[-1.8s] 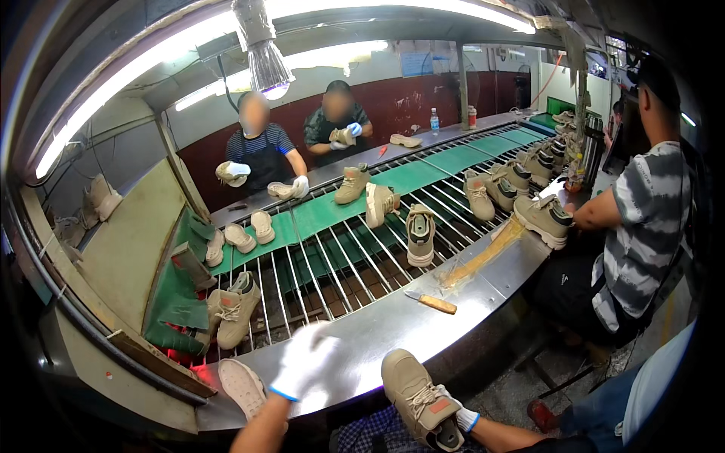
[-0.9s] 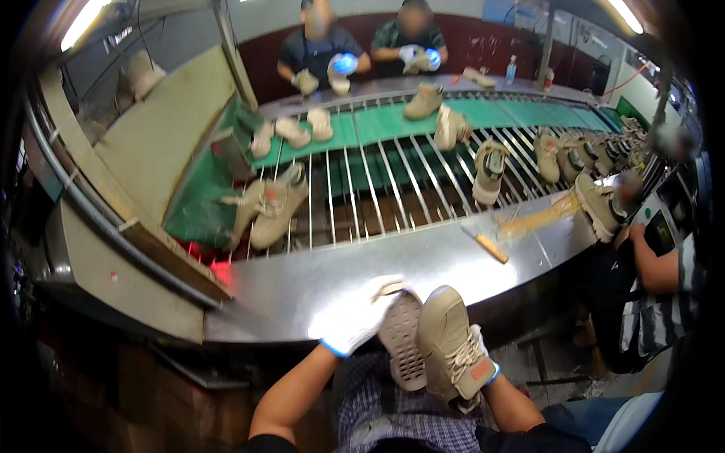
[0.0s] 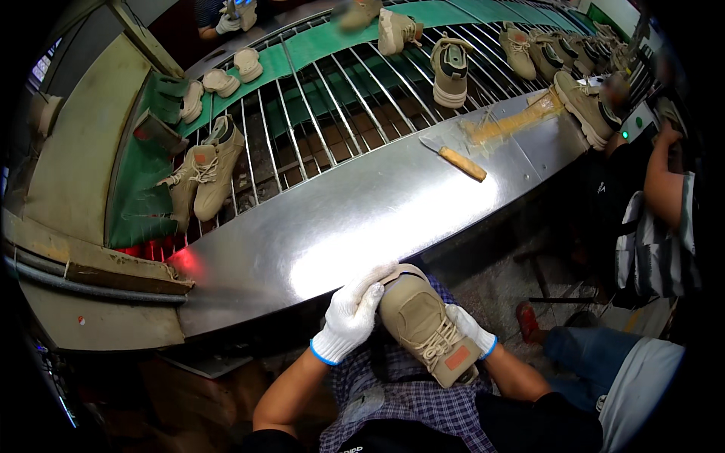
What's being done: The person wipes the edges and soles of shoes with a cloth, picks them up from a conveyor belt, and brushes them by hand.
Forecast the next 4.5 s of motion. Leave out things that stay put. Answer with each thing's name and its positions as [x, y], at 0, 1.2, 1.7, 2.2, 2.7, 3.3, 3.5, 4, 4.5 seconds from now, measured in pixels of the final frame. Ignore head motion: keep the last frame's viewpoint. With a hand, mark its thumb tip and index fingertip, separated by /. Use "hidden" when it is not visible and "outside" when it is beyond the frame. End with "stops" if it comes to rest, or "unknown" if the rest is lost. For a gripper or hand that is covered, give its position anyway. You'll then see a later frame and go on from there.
khaki lace-up shoe: [426, 326] [432, 323] [358, 360] [344, 370] [343, 365] [345, 367] [338, 363] [392, 331] [373, 348]
beige rubber sole: [402, 273] [407, 265] [347, 301] [304, 310] [315, 306] [316, 311] [321, 307] [357, 290] [338, 285]
left hand: [377, 285]/[388, 265] [417, 304]/[400, 261] [302, 300]/[289, 287] [286, 318]/[276, 294] [288, 310]/[287, 283] [282, 312]/[284, 287] [278, 303]/[285, 283] [354, 327]/[330, 293] [343, 291]/[342, 267]
right hand: [445, 307]/[420, 312] [451, 299]/[422, 304] [398, 334]/[389, 308] [340, 321]/[310, 294] [360, 325]/[334, 295] [369, 336]/[331, 301] [371, 358]/[343, 320] [408, 261]/[388, 214] [370, 310]/[356, 262]

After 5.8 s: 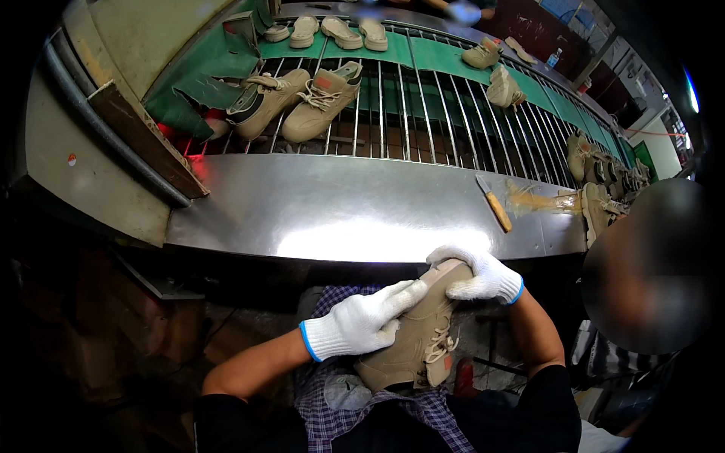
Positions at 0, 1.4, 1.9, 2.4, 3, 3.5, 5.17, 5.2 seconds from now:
khaki lace-up shoe: [417, 334] [386, 311] [410, 291] [405, 291] [397, 305] [397, 304] [363, 211] [363, 213]
beige rubber sole: [431, 277] [384, 333] [412, 352] [419, 328] [407, 334] [412, 325] [370, 169] [371, 168]
wooden-handled knife: [494, 204] [494, 204] [494, 204] [494, 204] [494, 204] [494, 204] [402, 204] [397, 198]
left hand: [387, 321]/[419, 286] [395, 255]/[401, 273] [400, 369]/[396, 335] [407, 347]/[396, 317] [397, 356]/[379, 318] [365, 324]/[361, 250] [354, 243]/[330, 182] [358, 240]/[335, 176]
right hand: [443, 298]/[431, 257] [382, 360]/[389, 309] [406, 375]/[420, 328] [415, 352]/[430, 300] [406, 362]/[412, 302] [402, 351]/[399, 279] [408, 216]/[422, 205] [401, 212]/[417, 203]

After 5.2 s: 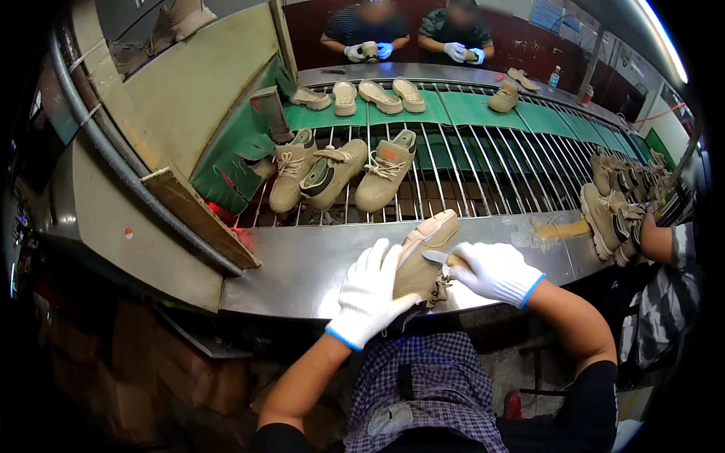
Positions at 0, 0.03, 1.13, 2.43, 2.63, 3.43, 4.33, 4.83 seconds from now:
khaki lace-up shoe: [419, 270] [419, 271] [384, 272] [410, 269] [410, 270] [403, 275] [369, 255] [324, 313]
beige rubber sole: [421, 234] [422, 234] hidden [410, 241] [412, 238] [390, 251] [347, 221] [315, 287]
wooden-handled knife: [449, 259] [445, 255] [469, 243] [419, 278] [441, 246] [464, 262] [417, 302] [426, 291]
left hand: [413, 296]/[391, 249] [416, 294]/[393, 243] [442, 238]/[428, 201] [408, 275]/[398, 241] [408, 279]/[401, 243] [383, 304]/[386, 272] [354, 234]/[341, 190] [279, 317]/[287, 314]
right hand: [455, 269]/[465, 258] [450, 267]/[461, 257] [468, 252]/[476, 242] [424, 288]/[440, 281] [444, 263]/[455, 258] [461, 256]/[461, 269] [389, 319]/[432, 247] [322, 364]/[308, 342]

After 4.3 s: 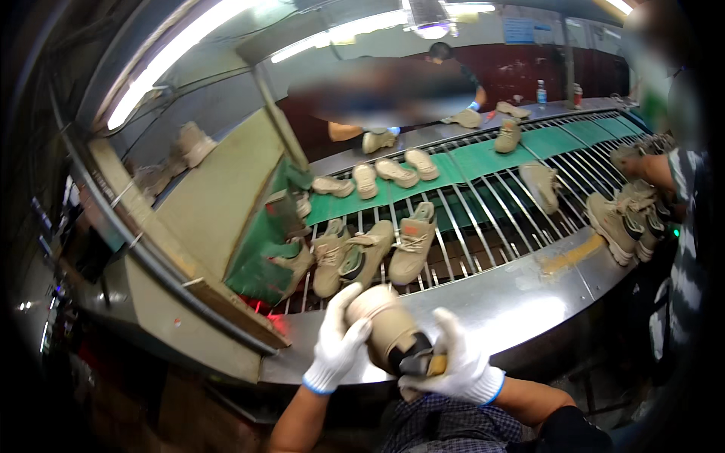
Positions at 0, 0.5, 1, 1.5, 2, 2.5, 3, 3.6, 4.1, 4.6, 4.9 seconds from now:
khaki lace-up shoe: [391, 331] [361, 383] [398, 383] [416, 324] [529, 205] [495, 213] [505, 212] stops
beige rubber sole: [372, 304] [352, 362] [359, 334] [364, 309] [512, 215] [485, 218] [525, 209] stops
wooden-handled knife: [433, 364] [445, 353] [455, 344] [497, 304] stops
beige rubber sole: [365, 181] [365, 181] [365, 181] [365, 181] [365, 181] [365, 181] [353, 178] [326, 178] [320, 192] [317, 294] [322, 381]
beige rubber sole: [301, 204] [301, 204] [301, 204] [301, 204] [301, 204] [301, 204] [301, 204] [301, 204] [311, 211] [337, 223] [364, 232]
left hand: [367, 319]/[353, 285] [319, 389]/[328, 386] [402, 387]/[421, 386] [411, 358]/[416, 329] [384, 331]/[377, 315] [378, 312]/[374, 304] [429, 296]/[429, 283] [432, 293]/[433, 281] [432, 299]/[433, 287] [368, 320]/[371, 308] [326, 384]/[330, 372]
right hand: [407, 381]/[436, 318] [357, 422]/[344, 406] [440, 359]/[441, 332] [442, 396]/[454, 346] [540, 221]/[546, 213] [504, 208]/[503, 183] [366, 205]/[357, 190] [318, 200]/[307, 193] [320, 215]/[320, 212] [354, 307]/[346, 294] [370, 413]/[356, 405]

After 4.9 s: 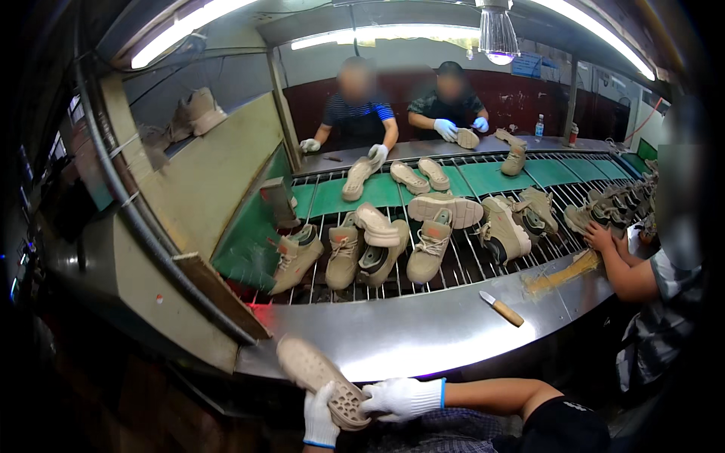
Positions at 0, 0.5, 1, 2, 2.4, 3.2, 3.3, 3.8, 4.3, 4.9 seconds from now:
beige rubber sole: [322, 381] [293, 337] [284, 335] stops
beige rubber sole: [376, 225] [371, 228] [379, 337] [368, 323] [368, 323] [411, 366] [425, 385] [437, 368] [448, 369] [435, 376]
khaki lace-up shoe: [428, 249] [428, 249] [428, 249] [426, 280] [452, 381] [470, 390] [469, 401] [440, 425] [439, 427] [443, 420]
left hand: [323, 384]/[324, 371] [278, 342]/[250, 322] [364, 347]/[340, 325] [433, 327]/[379, 286] [437, 358]/[418, 330] [402, 329]/[405, 317] [420, 354]/[423, 335] [418, 374]/[426, 362] [420, 377]/[431, 368] [433, 403]/[429, 371]
right hand: [377, 414]/[361, 406] [376, 267]/[375, 231] [413, 363]/[402, 340] [451, 268]/[459, 265] [478, 353]/[467, 352] [466, 386]/[453, 387] [466, 390]/[450, 392] [457, 415]/[439, 416] [457, 415]/[439, 416] [450, 412]/[427, 415]

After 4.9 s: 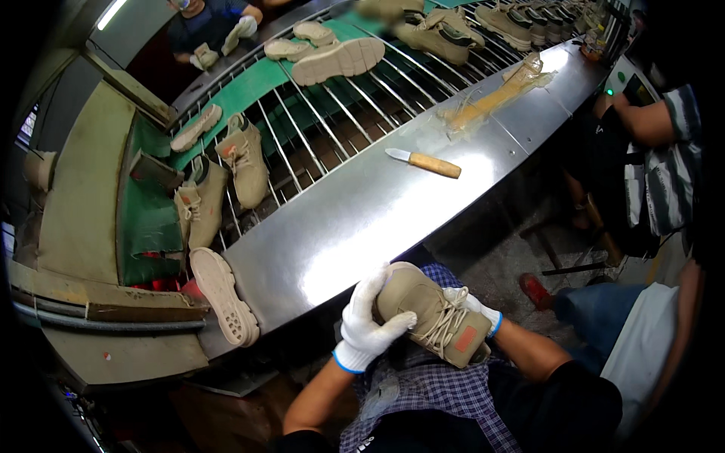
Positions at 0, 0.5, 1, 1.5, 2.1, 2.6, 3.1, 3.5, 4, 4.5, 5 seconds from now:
beige rubber sole: [395, 268] [342, 299] [316, 299] [351, 284] [336, 307] [337, 312] [373, 287] [352, 298] [367, 286] [348, 305] [345, 309]
khaki lace-up shoe: [431, 316] [361, 352] [368, 358] [374, 345] [372, 359] [358, 361] [422, 308] [410, 333] [413, 337] [408, 328] [398, 331]
left hand: [406, 308]/[382, 269] [318, 312]/[289, 291] [326, 328]/[298, 291] [322, 313]/[311, 279] [314, 325]/[307, 293] [298, 318]/[308, 298] [388, 320]/[358, 293] [371, 285]/[349, 268] [390, 285]/[378, 272] [373, 308]/[373, 270] [372, 332]/[364, 306]
right hand: [439, 291]/[416, 303] [392, 327]/[384, 306] [320, 299]/[314, 286] [379, 291]/[360, 264] [387, 320]/[345, 295] [389, 358]/[356, 320] [420, 237]/[399, 205] [398, 272]/[378, 232] [412, 284]/[387, 253] [412, 282]/[388, 250] [400, 295]/[370, 222]

